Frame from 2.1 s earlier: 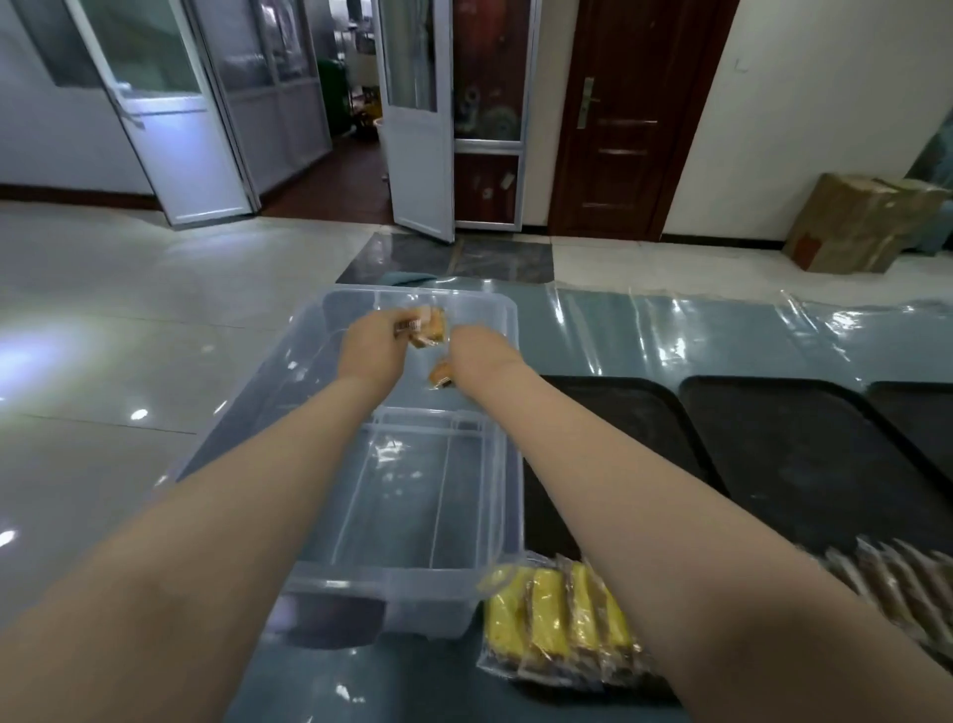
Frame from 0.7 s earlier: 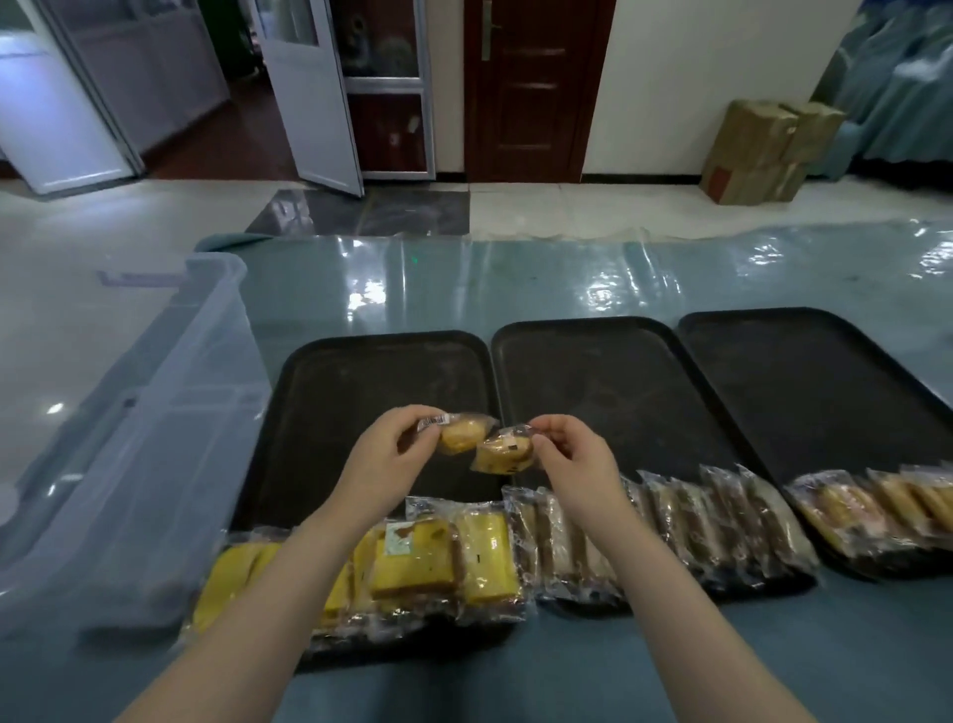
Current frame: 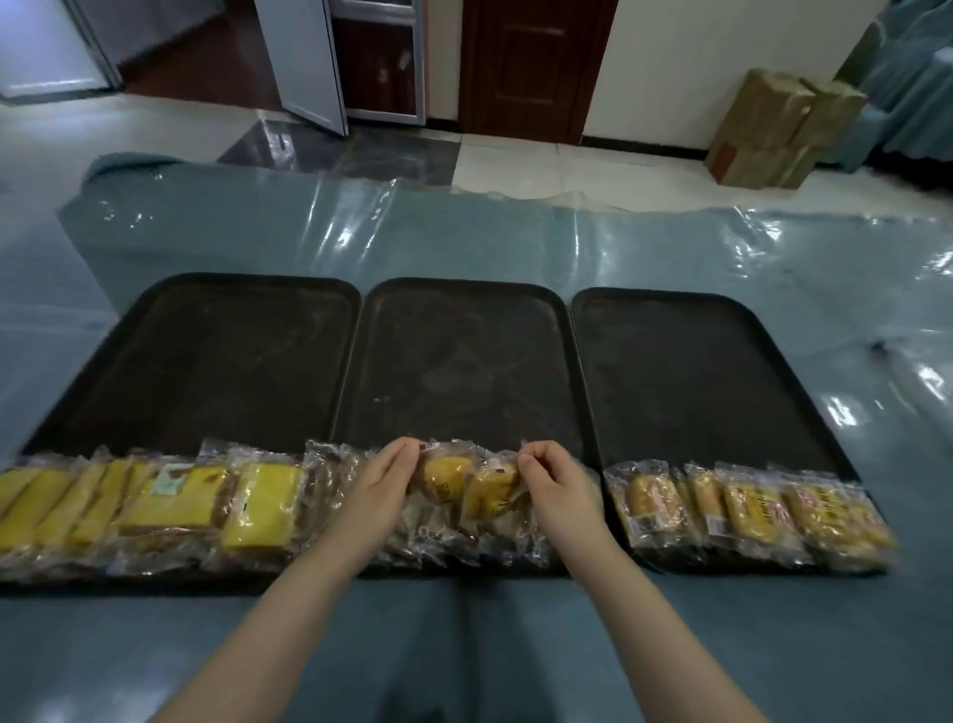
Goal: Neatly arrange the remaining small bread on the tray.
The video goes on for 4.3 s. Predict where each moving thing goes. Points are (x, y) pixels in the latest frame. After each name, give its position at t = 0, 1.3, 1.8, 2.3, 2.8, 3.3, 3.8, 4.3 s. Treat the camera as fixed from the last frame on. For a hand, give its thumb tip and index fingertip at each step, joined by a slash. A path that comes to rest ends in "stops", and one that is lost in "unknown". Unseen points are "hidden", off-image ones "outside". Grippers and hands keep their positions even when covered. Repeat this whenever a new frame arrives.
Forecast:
small bread in yellow-printed wrapper: (490, 492) (765, 513) (803, 504) (806, 506) (824, 485) (789, 441) (698, 376) (637, 341)
small bread in yellow-printed wrapper: (447, 476) (668, 500) (682, 505) (699, 511) (688, 521) stops
left hand: (416, 446)/(438, 459) (679, 489)/(686, 483) (701, 486)/(685, 462) (724, 493)/(710, 463) (804, 434)/(797, 415) (755, 395)/(761, 407) (662, 351)/(665, 358) (609, 319)/(607, 322)
right hand: (524, 455)/(517, 470) (785, 485)/(780, 502) (821, 474)/(830, 454) (817, 479)/(830, 448) (831, 454)/(826, 416) (817, 420)/(803, 407) (731, 377)/(723, 383) (663, 340)/(657, 345)

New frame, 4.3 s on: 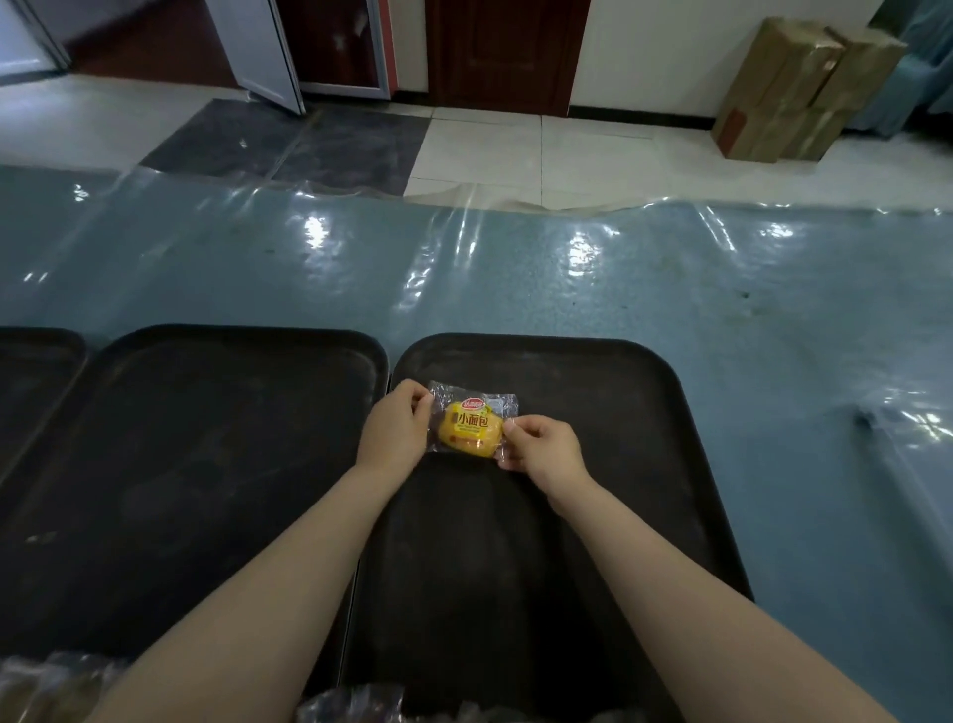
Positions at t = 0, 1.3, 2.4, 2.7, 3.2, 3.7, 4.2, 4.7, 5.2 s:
small bread in yellow-printed wrapper: (471, 426) (462, 370) stops
small bread in yellow-printed wrapper: outside outside outside outside outside outside outside (475, 712) (529, 586)
left hand: (427, 394)/(430, 397) (454, 430)/(438, 380) (471, 695)/(479, 663) outside outside outside outside outside/(411, 656) (467, 599)/(480, 596)
right hand: (510, 426)/(499, 435) (512, 390)/(535, 368) outside/(572, 675) outside/(562, 718) outside outside outside outside (608, 630)/(595, 615)

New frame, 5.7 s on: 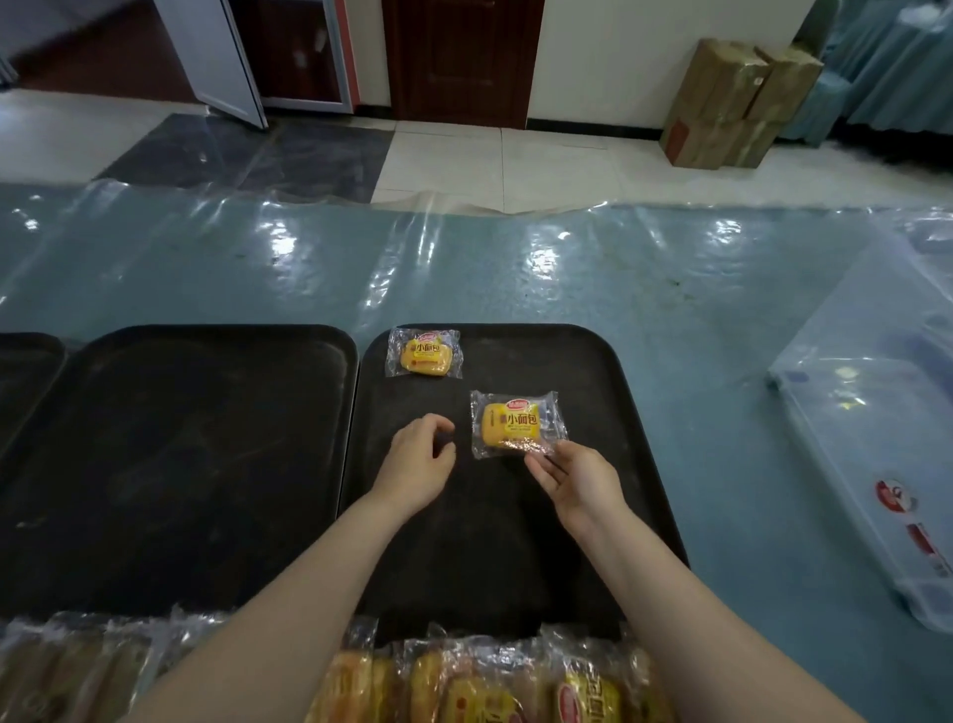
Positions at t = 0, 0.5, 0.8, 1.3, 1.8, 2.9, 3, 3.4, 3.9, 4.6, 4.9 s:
small bread in yellow-printed wrapper: (514, 425) (506, 363) (495, 352) stops
small bread in yellow-printed wrapper: (479, 704) (479, 704) (479, 704) (479, 704) (479, 704) (479, 704) (468, 715) (461, 694) (459, 591) (515, 512) (542, 461)
left hand: (454, 443)/(455, 425) (460, 446)/(449, 405) (460, 446)/(448, 402) (463, 448)/(448, 404) (457, 509)/(448, 469) (466, 645)/(473, 662) (461, 646)/(469, 663) (439, 639)/(452, 663) (388, 591)/(410, 595) (452, 514)/(463, 517) (461, 481)/(467, 480)
right hand: (550, 448)/(545, 440) (537, 381)/(535, 376) (526, 369)/(527, 362) (550, 377)/(554, 365) (549, 465)/(547, 446) (507, 652)/(498, 639) (504, 656)/(497, 656) (506, 653)/(501, 652) (523, 663)/(513, 648) (572, 535)/(559, 536) (583, 477)/(575, 482)

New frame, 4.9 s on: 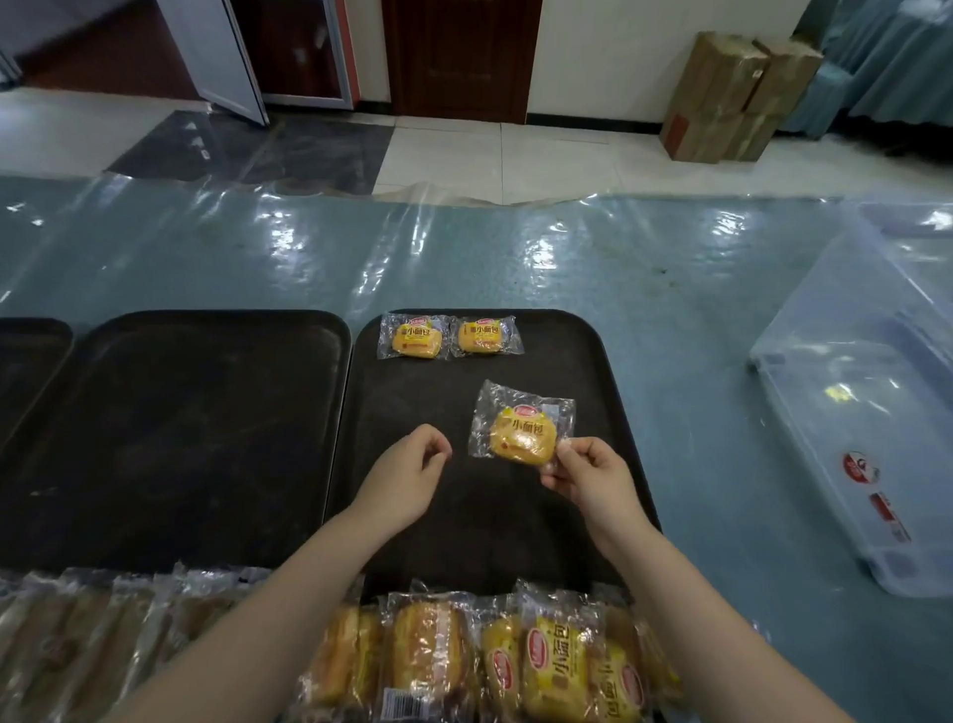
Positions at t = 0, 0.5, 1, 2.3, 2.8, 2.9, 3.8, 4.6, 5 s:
small bread in yellow-printed wrapper: (523, 434) (562, 355) (558, 339) stops
small bread in yellow-printed wrapper: (555, 666) (555, 666) (555, 666) (555, 666) (555, 666) (555, 666) (538, 649) (474, 565) (436, 505)
left hand: (445, 451)/(451, 451) (469, 421)/(453, 383) (470, 420)/(451, 380) (455, 471)/(452, 435) (467, 563)/(483, 541) (469, 588)/(485, 557) (507, 671)/(505, 616) (427, 583)/(435, 575) (384, 507)/(396, 506)
right hand: (561, 448)/(553, 453) (593, 371)/(589, 371) (592, 340)/(585, 344) (567, 438)/(564, 423) (567, 556)/(560, 560) (569, 571)/(564, 571) (560, 585)/(553, 591) (536, 569)/(526, 563) (496, 518)/(485, 510)

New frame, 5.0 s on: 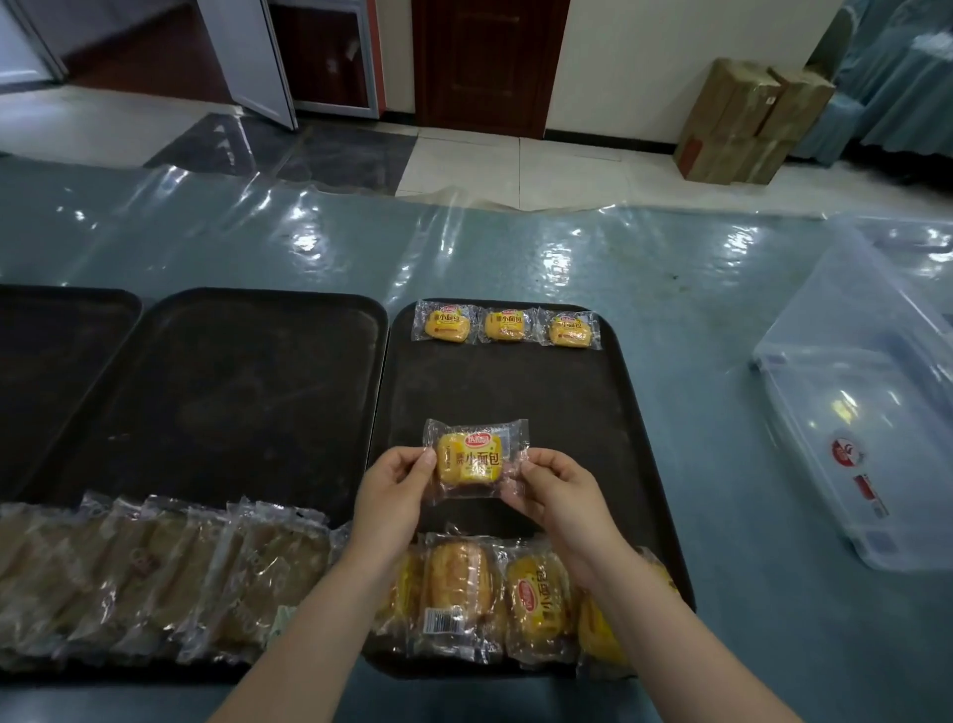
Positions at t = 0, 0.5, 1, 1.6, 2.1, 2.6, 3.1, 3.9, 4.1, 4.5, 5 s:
small bread in yellow-printed wrapper: (471, 456) (446, 395) (444, 360) stops
small bread in yellow-printed wrapper: (600, 629) (600, 629) (600, 629) (600, 629) (600, 629) (600, 629) (600, 629) (600, 629) (595, 584) (561, 591) (536, 594)
left hand: (428, 452)/(437, 453) (408, 381)/(414, 388) (439, 380)/(433, 342) (450, 383)/(443, 343) (464, 414)/(456, 372) (460, 510)/(466, 495) (461, 555)/(477, 538) (492, 601)/(512, 581) (501, 607)/(519, 582) (526, 576)/(514, 528) (511, 560)/(525, 574)
right hand: (523, 468)/(513, 462) (486, 404)/(479, 402) (474, 368)/(470, 367) (483, 370)/(490, 351) (497, 422)/(494, 401) (510, 523)/(501, 501) (572, 568)/(582, 516) (584, 597)/(612, 530) (574, 587)/(614, 523) (541, 606)/(563, 526) (521, 631)/(516, 541)

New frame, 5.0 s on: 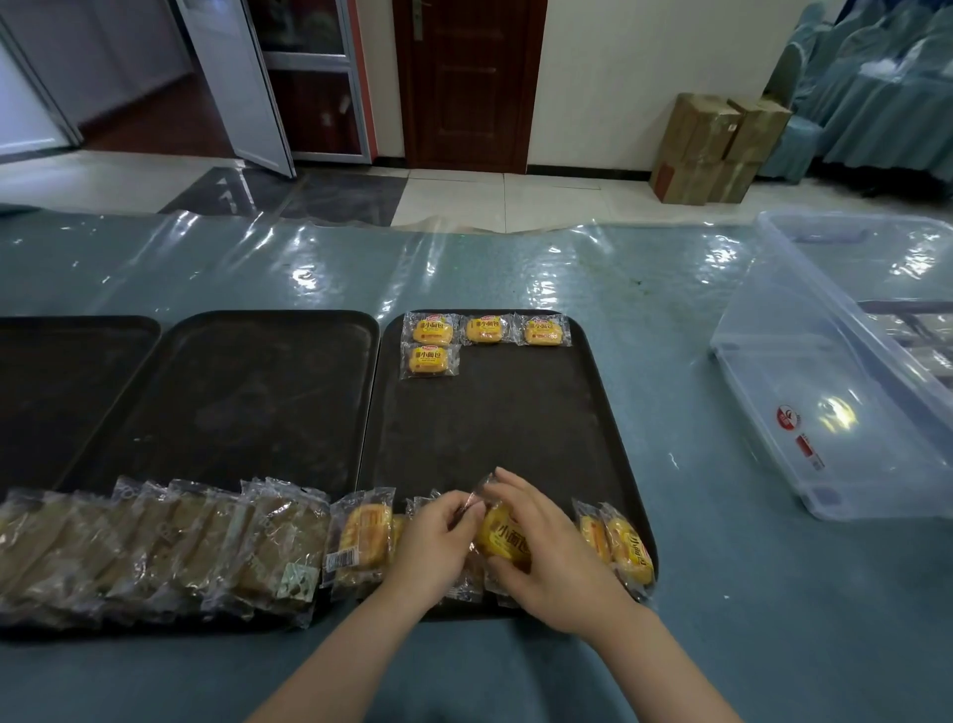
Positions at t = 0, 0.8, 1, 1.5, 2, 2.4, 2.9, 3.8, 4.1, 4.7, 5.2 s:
small bread in yellow-printed wrapper: (505, 534) (488, 461) (492, 437) (495, 384) (490, 357) stops
small bread in yellow-printed wrapper: (513, 552) (513, 552) (513, 552) (513, 552) (513, 552) (513, 552) (513, 552) (513, 552) (511, 546) (508, 516) (506, 490)
left hand: (482, 505)/(494, 515) (445, 447)/(454, 451) (449, 427)/(460, 437) (446, 416)/(436, 395) (450, 444)/(433, 391) (451, 445)/(432, 391) (438, 446)/(432, 424) (453, 512)/(466, 504) (459, 523)/(474, 506) (472, 512)/(480, 483) (460, 486)/(468, 481)
right hand: (489, 556)/(483, 482) (525, 470)/(521, 474) (528, 443)/(523, 447) (528, 386)/(526, 388) (518, 360)/(517, 359) (521, 354)/(525, 351) (531, 395)/(531, 387) (528, 500)/(523, 498) (532, 497)/(528, 500) (552, 509)/(545, 509) (546, 508)/(545, 506)

